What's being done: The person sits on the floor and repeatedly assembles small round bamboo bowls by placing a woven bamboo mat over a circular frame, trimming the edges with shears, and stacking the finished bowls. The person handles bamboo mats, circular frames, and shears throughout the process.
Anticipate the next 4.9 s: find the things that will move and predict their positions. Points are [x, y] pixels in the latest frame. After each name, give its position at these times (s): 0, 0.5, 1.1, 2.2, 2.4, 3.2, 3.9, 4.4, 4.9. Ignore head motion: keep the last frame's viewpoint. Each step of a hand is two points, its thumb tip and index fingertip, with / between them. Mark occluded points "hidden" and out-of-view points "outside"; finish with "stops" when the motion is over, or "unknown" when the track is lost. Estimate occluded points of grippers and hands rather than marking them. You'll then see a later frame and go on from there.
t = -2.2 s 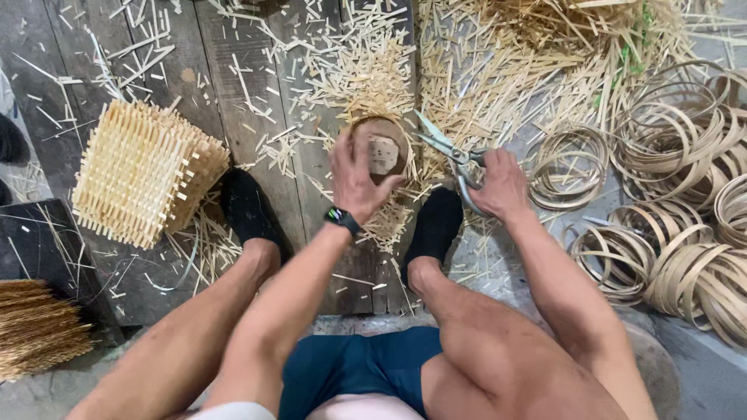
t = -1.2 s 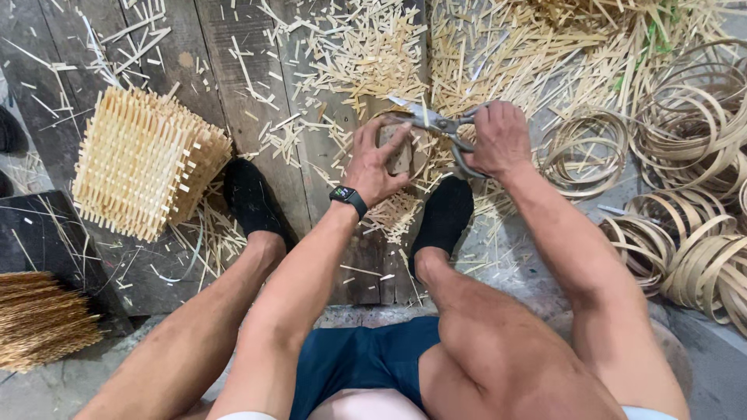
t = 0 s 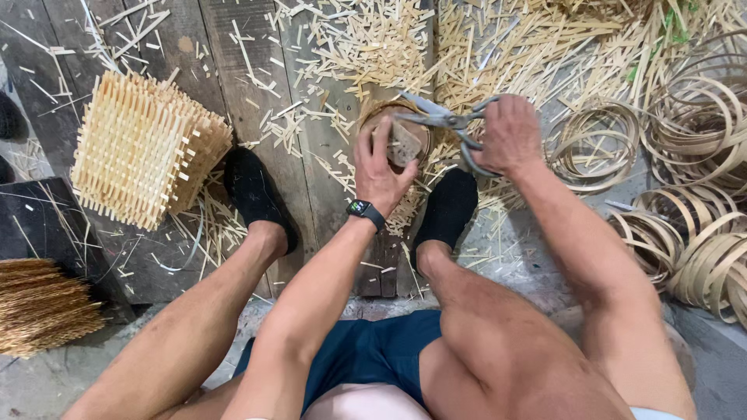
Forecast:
metal shears: [453, 121] [444, 121] [465, 116] [526, 84] stops
round wooden mold with handle: [398, 139] [402, 145] [403, 146] [402, 149] [396, 152] [406, 156] [392, 164] [406, 157] [386, 160]
small woven bamboo bowl: [394, 135] [399, 143] [399, 146] [400, 152] [396, 154] [397, 143] [390, 141] [318, 109] hidden
left hand: [412, 163]/[382, 117] [411, 175]/[410, 123] [411, 173]/[405, 124] [377, 113]/[374, 116] [362, 163]/[368, 163] [393, 171]/[377, 142] [384, 137]/[379, 117] [281, 65]/[288, 83] [350, 111]/[353, 97]
right hand: [469, 139]/[495, 124] [474, 138]/[490, 119] [490, 127]/[506, 129] [432, 151]/[431, 153] [430, 154]/[431, 157] [418, 147]/[405, 149] [405, 149]/[390, 156] [441, 144]/[423, 148] [422, 155]/[405, 150]

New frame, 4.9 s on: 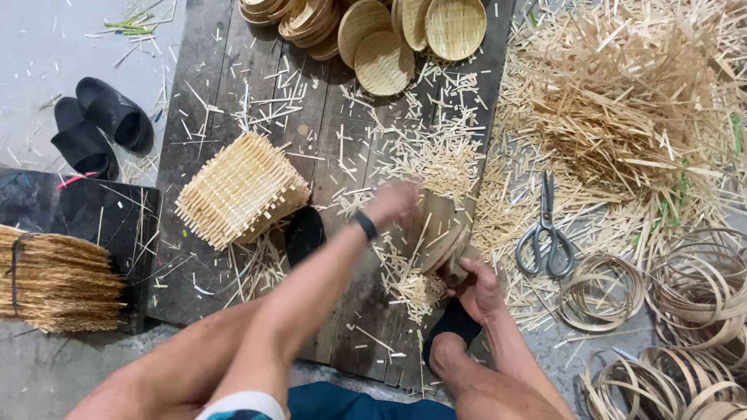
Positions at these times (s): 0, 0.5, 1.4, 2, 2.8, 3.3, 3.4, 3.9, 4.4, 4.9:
round wooden mold with handle: [449, 253] [426, 232] [421, 220] hidden hidden hidden hidden hidden hidden hidden
woven bamboo mat: hidden hidden [372, 165] [433, 228] [443, 231] [449, 239] stops
thin bamboo ring: hidden hidden hidden hidden [627, 294] [613, 299] [619, 300] [577, 329] [495, 386] [454, 357]
left hand: [410, 208]/[414, 199] [368, 200]/[355, 168] [363, 216]/[378, 195] [399, 227]/[393, 220] [415, 256]/[412, 256] [421, 259]/[416, 258] [419, 265]/[407, 264] [558, 326]/[558, 315] [481, 287]/[489, 317] [432, 245]/[429, 298]
right hand: [466, 259]/[452, 252] [446, 249]/[444, 247] [485, 234]/[466, 237] [453, 240]/[465, 236] [593, 296]/[613, 296] [638, 323]/[641, 321] [647, 327]/[647, 321] [564, 342]/[569, 330] [493, 343]/[499, 334] [427, 302]/[443, 303]

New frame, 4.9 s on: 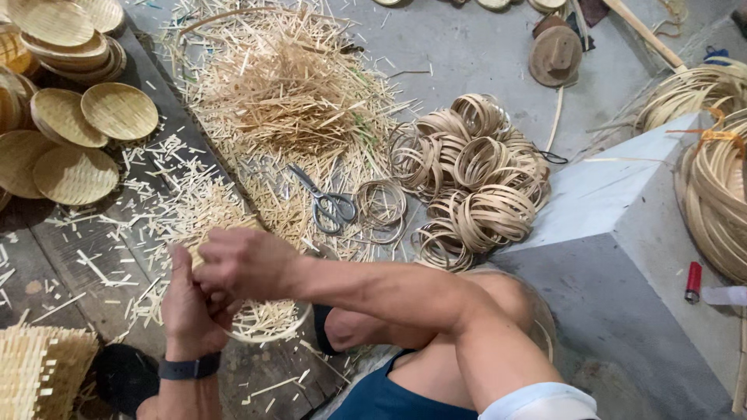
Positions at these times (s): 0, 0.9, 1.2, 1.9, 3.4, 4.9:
thin bamboo ring: [264, 301] [232, 268] [227, 260] [233, 253] stops
left hand: [169, 245]/[202, 281] [185, 245]/[180, 267] [184, 242]/[184, 259] [198, 266]/[192, 260] [218, 227]/[215, 228] [205, 259]/[194, 264]
right hand: [200, 284]/[214, 273] [230, 219]/[254, 234] [236, 211]/[259, 232] [258, 234]/[259, 228] [252, 247]/[262, 246] [199, 237]/[216, 234]

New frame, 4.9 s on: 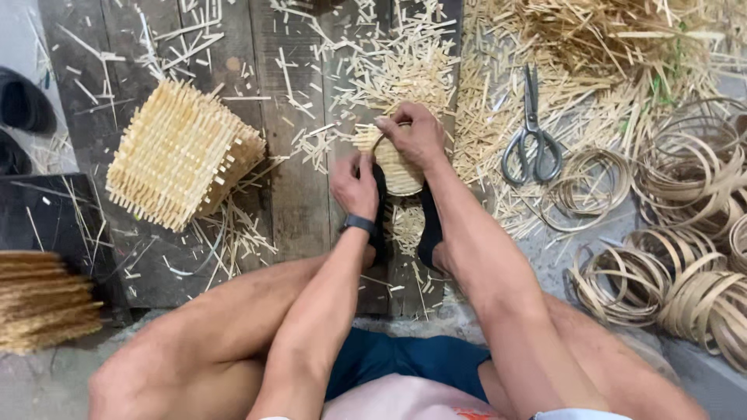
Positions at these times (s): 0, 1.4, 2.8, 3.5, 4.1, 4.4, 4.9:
metal shears: [531, 129] [537, 133] [468, 160] [475, 163] [467, 158] stops
round wooden mold with handle: hidden [405, 163] [421, 163] [415, 160] [425, 166] [425, 165] [430, 169]
woven bamboo mat: [396, 160] hidden [431, 141] [426, 149] [430, 153] stops
thin bamboo ring: [399, 163] [405, 164] [418, 162] [414, 160] [420, 164] stops
left hand: [369, 147]/[357, 144] [384, 198]/[388, 173] [414, 184]/[423, 145] [429, 185]/[402, 143] [416, 190]/[427, 147] [434, 186]/[416, 141] [429, 191]/[430, 145]
right hand: [378, 123]/[393, 127] [523, 176]/[542, 160] [486, 178]/[499, 163] [487, 174]/[505, 166] [490, 174]/[502, 164] [490, 178]/[507, 163] [492, 172]/[505, 160]

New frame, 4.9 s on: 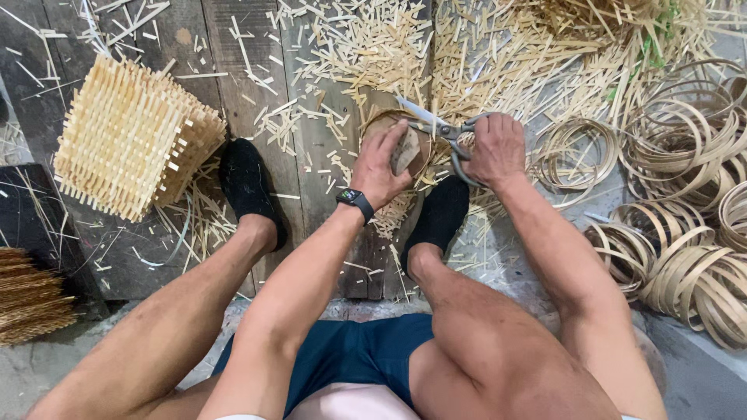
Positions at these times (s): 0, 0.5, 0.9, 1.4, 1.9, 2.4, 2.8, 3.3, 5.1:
metal shears: [447, 132] [445, 128] [442, 128] [448, 130] [508, 99] [504, 107] stops
round wooden mold with handle: [403, 146] [395, 146] [394, 144] [394, 146] [393, 154] [399, 169] [395, 151] [391, 153] [412, 151]
woven bamboo mat: [394, 135] [390, 138] [389, 139] [389, 141] [393, 154] [400, 166] [395, 155] [391, 154] hidden
thin bamboo ring: [394, 142] [390, 142] [389, 142] [390, 144] [394, 150] [402, 162] [395, 154] [391, 153] hidden
left hand: [403, 170]/[402, 120] [393, 171]/[407, 131] [401, 165]/[404, 132] [400, 173]/[410, 147] [378, 121]/[375, 118] [392, 133]/[389, 129] [366, 150]/[375, 153] [372, 165]/[375, 165] [326, 79]/[334, 81]
right hand: [474, 145]/[487, 133] [471, 146]/[486, 130] [460, 148]/[480, 128] [466, 151]/[489, 133] [475, 142]/[496, 120] [424, 144]/[428, 145] [425, 151]/[424, 157] [421, 157]/[427, 161] [431, 157]/[413, 152]

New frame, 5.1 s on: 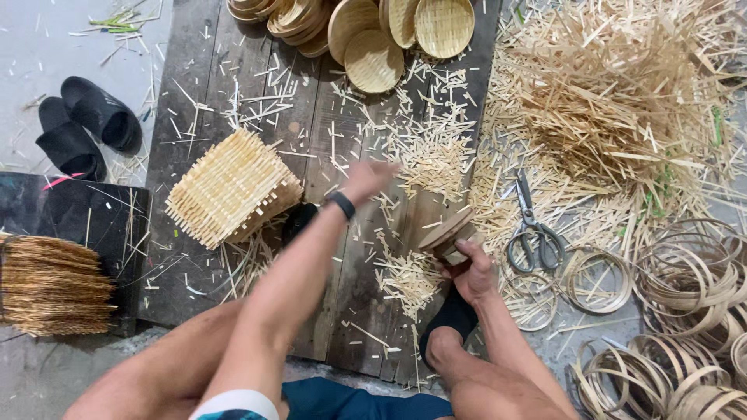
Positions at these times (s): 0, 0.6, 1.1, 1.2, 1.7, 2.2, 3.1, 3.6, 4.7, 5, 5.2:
round wooden mold with handle: [448, 234] [403, 212] [403, 212] [403, 212] [403, 212] [403, 212] hidden hidden hidden hidden hidden
woven bamboo mat: [229, 187] [229, 187] [226, 169] [226, 169] [226, 170] [214, 119] [412, 220] [415, 217] [421, 235] stops
thin bamboo ring: hidden hidden hidden hidden hidden hidden hidden hidden hidden [507, 286] [511, 313]
left hand: [391, 168]/[394, 171] [357, 194]/[351, 169] [254, 203]/[232, 183] [253, 199]/[234, 176] [256, 198]/[235, 172] [215, 142]/[220, 132] [379, 223]/[373, 218] [402, 249]/[397, 248] [451, 287]/[453, 284] [476, 248]/[493, 243] [470, 263]/[485, 263]
right hand: [463, 242]/[448, 236] [431, 238]/[430, 232] [440, 244]/[437, 247] [441, 244]/[438, 247] [440, 246]/[437, 247] [443, 235]/[438, 237] [439, 229]/[450, 218] [440, 225]/[452, 215] [581, 301]/[582, 300] [501, 317]/[516, 304] [526, 297]/[543, 281]

